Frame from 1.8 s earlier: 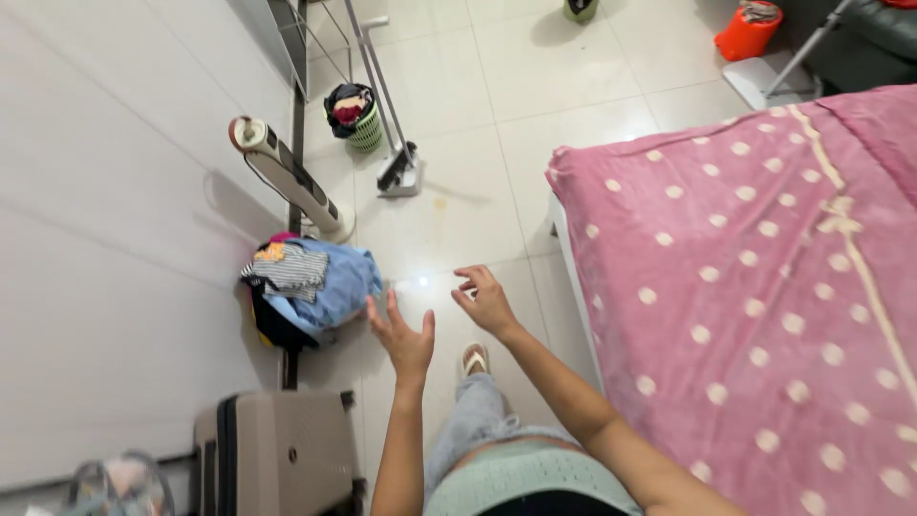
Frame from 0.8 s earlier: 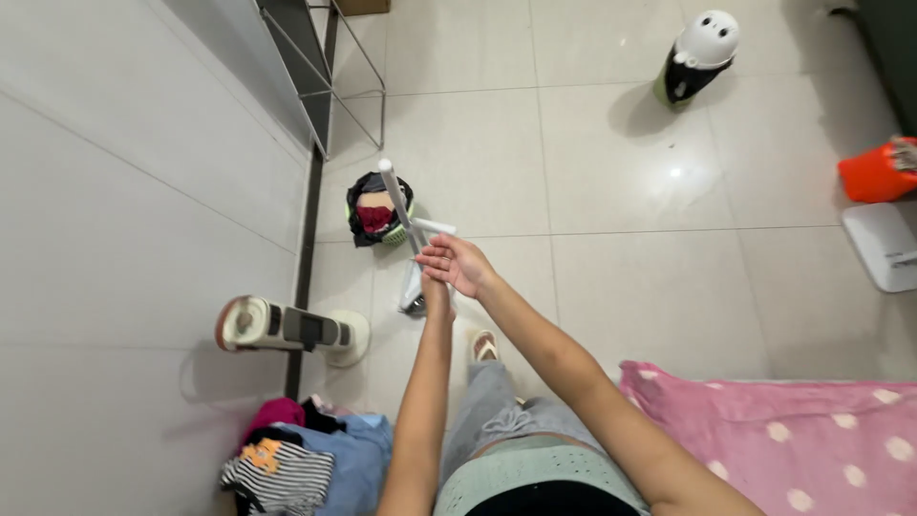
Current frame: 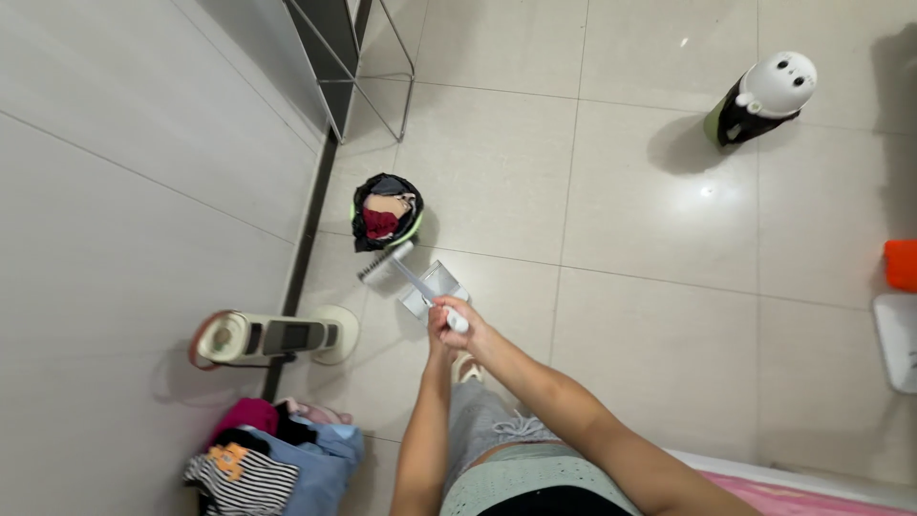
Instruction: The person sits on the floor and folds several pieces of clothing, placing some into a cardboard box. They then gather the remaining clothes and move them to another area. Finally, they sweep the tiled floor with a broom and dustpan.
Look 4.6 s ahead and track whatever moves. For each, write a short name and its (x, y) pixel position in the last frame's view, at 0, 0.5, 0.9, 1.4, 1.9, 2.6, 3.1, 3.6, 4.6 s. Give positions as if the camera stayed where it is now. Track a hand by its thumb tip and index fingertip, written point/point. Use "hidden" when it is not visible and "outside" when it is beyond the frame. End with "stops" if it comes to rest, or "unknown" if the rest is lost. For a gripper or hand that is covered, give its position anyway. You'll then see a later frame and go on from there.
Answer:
white and grey broom with black bristles: (415, 282) (490, 316) (394, 321) (461, 271) (516, 197) (573, 129) (573, 58) outside outside
white long-handled dustpan: (434, 288) (454, 326) (409, 359) (400, 324) (468, 247) (520, 119) outside outside outside
left hand: (445, 305)/(447, 299) (427, 401)/(422, 410) (400, 441)/(392, 462) (385, 410)/(372, 429) (431, 328)/(417, 345) (452, 216)/(444, 229) (411, 84)/(405, 99) outside outside
right hand: (434, 297)/(441, 305) (531, 369)/(532, 369) (440, 355)/(437, 356) (520, 292)/(506, 294) (536, 297)/(534, 297) (560, 227)/(567, 215) (568, 132)/(571, 136) (548, 66)/(542, 77) outside

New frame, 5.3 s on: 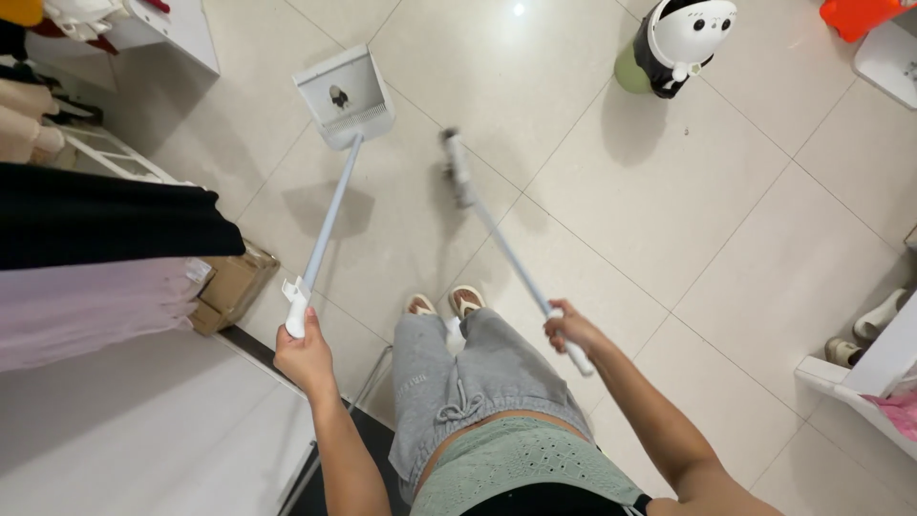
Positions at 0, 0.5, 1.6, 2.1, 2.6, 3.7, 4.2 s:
white and grey broom with black bristles: (504, 247) (305, 241) (337, 233) (489, 194) (185, 171) (276, 156) (348, 161)
white long-handled dustpan: (347, 103) (248, 13) outside outside outside outside outside
left hand: (309, 309)/(308, 327) (195, 240)/(187, 253) (189, 163)/(184, 181) (176, 119)/(168, 138) (40, 77)/(24, 86) (76, 56)/(68, 74) (119, 55)/(109, 74)
right hand: (547, 327)/(548, 304) (332, 270)/(336, 274) (377, 276)/(379, 272) (469, 267)/(488, 256) (228, 213)/(241, 209) (307, 228)/(316, 224) (378, 211)/(376, 214)

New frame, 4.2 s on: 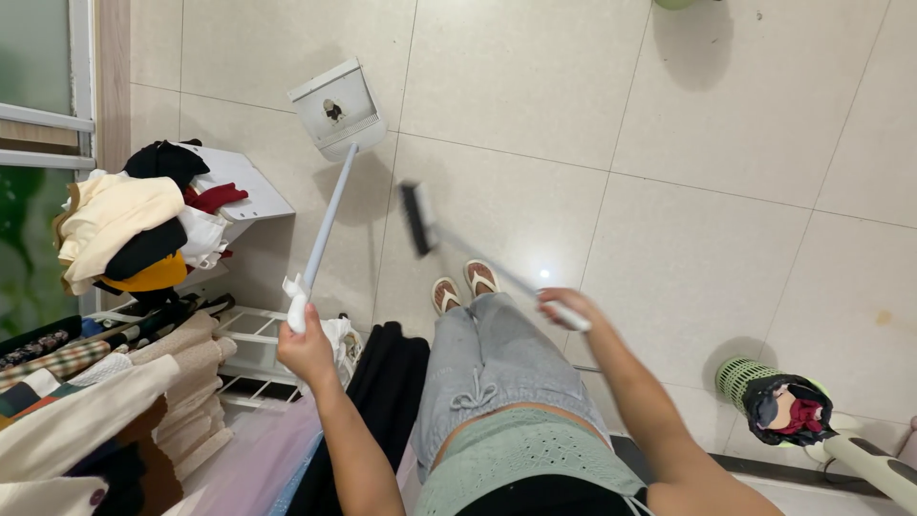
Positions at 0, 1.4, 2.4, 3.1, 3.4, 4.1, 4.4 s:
white and grey broom with black bristles: (484, 259) (472, 142) (158, 104) (322, 73) (136, 91) (139, 67) (168, 24)
white long-handled dustpan: (340, 115) outside outside outside outside outside outside
left hand: (309, 304)/(307, 320) (174, 161)/(172, 176) (5, 107)/(8, 127) outside outside outside outside
right hand: (539, 293)/(536, 295) (495, 199)/(501, 195) (194, 154)/(197, 154) (297, 152)/(326, 139) (174, 143)/(193, 135) (156, 138)/(177, 127) (178, 70)/(205, 68)

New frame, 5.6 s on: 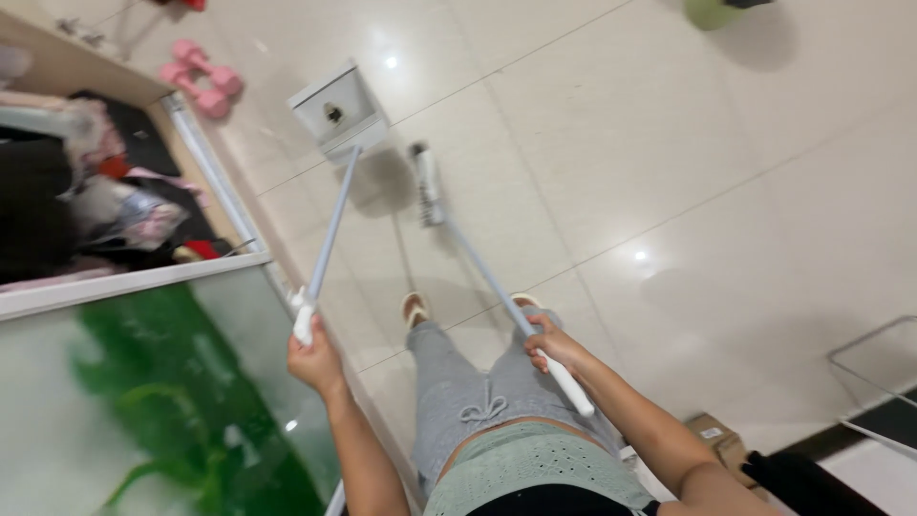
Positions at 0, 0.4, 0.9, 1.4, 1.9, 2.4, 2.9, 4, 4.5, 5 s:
white and grey broom with black bristles: (484, 269) (348, 281) (384, 243) (299, 186) (411, 159) (220, 135) (350, 94) (292, 96) (287, 145) (393, 158)
white long-handled dustpan: (341, 116) (286, 132) (223, 112) (206, 43) outside outside outside outside outside (390, 23)
left hand: (314, 315)/(311, 325) (231, 331)/(229, 347) (174, 318)/(177, 336) (123, 223)/(125, 240) (119, 117)/(119, 133) (78, 54)/(77, 70) (34, 22)/(33, 37) outside/(61, 11) (134, 9)/(133, 17) (204, 25)/(195, 31)
right hand: (530, 347)/(527, 322) (392, 308)/(390, 299) (409, 324)/(419, 298) (335, 220)/(335, 214) (396, 236)/(417, 219) (243, 181)/(257, 173) (310, 170)/(343, 159) (267, 182)/(297, 168) (292, 199)/(297, 200) (331, 255)/(354, 247)

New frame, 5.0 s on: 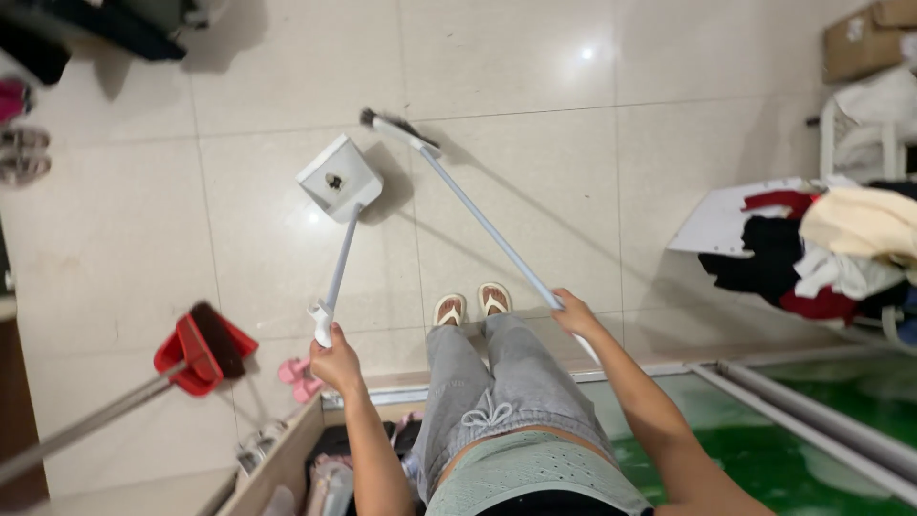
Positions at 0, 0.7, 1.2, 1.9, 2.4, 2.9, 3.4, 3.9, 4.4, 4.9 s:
white and grey broom with black bristles: (481, 222) (538, 261) (545, 270) (304, 175) (17, 295) outside outside outside outside outside
white long-handled dustpan: (341, 182) (391, 199) stops
red broom and dustpan set: (201, 353) (201, 353) (201, 353) (201, 353) (201, 356) (207, 353) (204, 357) (80, 396) (5, 399) (4, 390)
left hand: (335, 325)/(334, 336) (344, 264)/(333, 275) (345, 248)/(321, 252) (269, 292)/(241, 290) (62, 422)/(43, 449) outside outside outside outside outside
right hand: (551, 313)/(549, 290) (504, 307)/(518, 297) (496, 317)/(512, 312) (327, 290)/(342, 249) (48, 333)/(62, 333) outside outside outside outside outside

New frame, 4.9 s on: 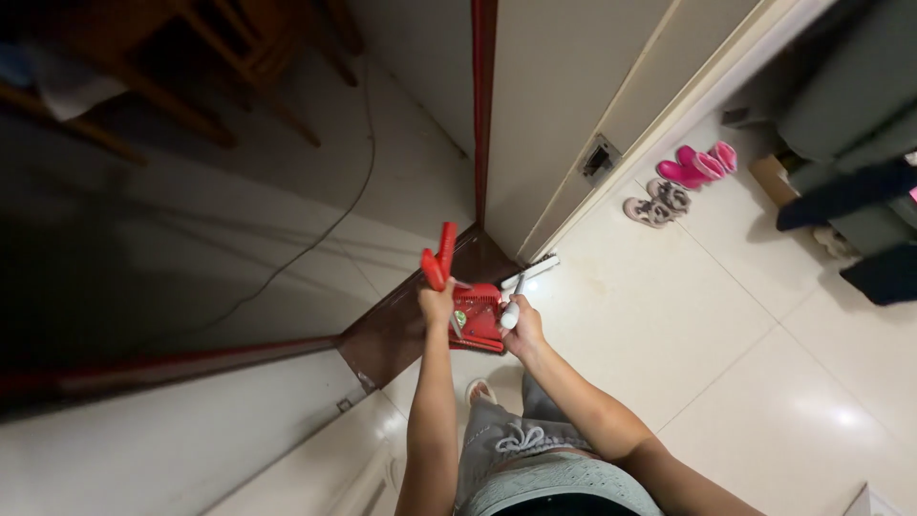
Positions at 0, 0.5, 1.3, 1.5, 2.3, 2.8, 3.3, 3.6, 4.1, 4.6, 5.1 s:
white and grey broom with black bristles: (520, 285) (517, 269) (497, 235) (494, 234) (460, 275) (478, 322) (459, 307) (439, 318) (494, 368) (459, 372) (587, 468)
red broom and dustpan set: (473, 312) (430, 244) (446, 186) (450, 186) (446, 196) stops
left hand: (452, 278)/(441, 281) (413, 197)/(401, 194) (433, 117)/(427, 110) (443, 109)/(447, 106) (438, 214)/(439, 202) (425, 294)/(424, 280) (410, 298)/(409, 284) (401, 298)/(402, 285) (440, 297)/(446, 285) (421, 336)/(420, 320) (464, 400)/(460, 381)
right hand: (513, 298)/(509, 303) (512, 267)/(508, 271) (487, 235)/(477, 236) (485, 240)/(478, 241) (434, 306)/(432, 307) (459, 358)/(459, 362) (434, 334)/(436, 339) (408, 361)/(411, 359) (437, 422)/(447, 414) (451, 403)/(452, 405) outside

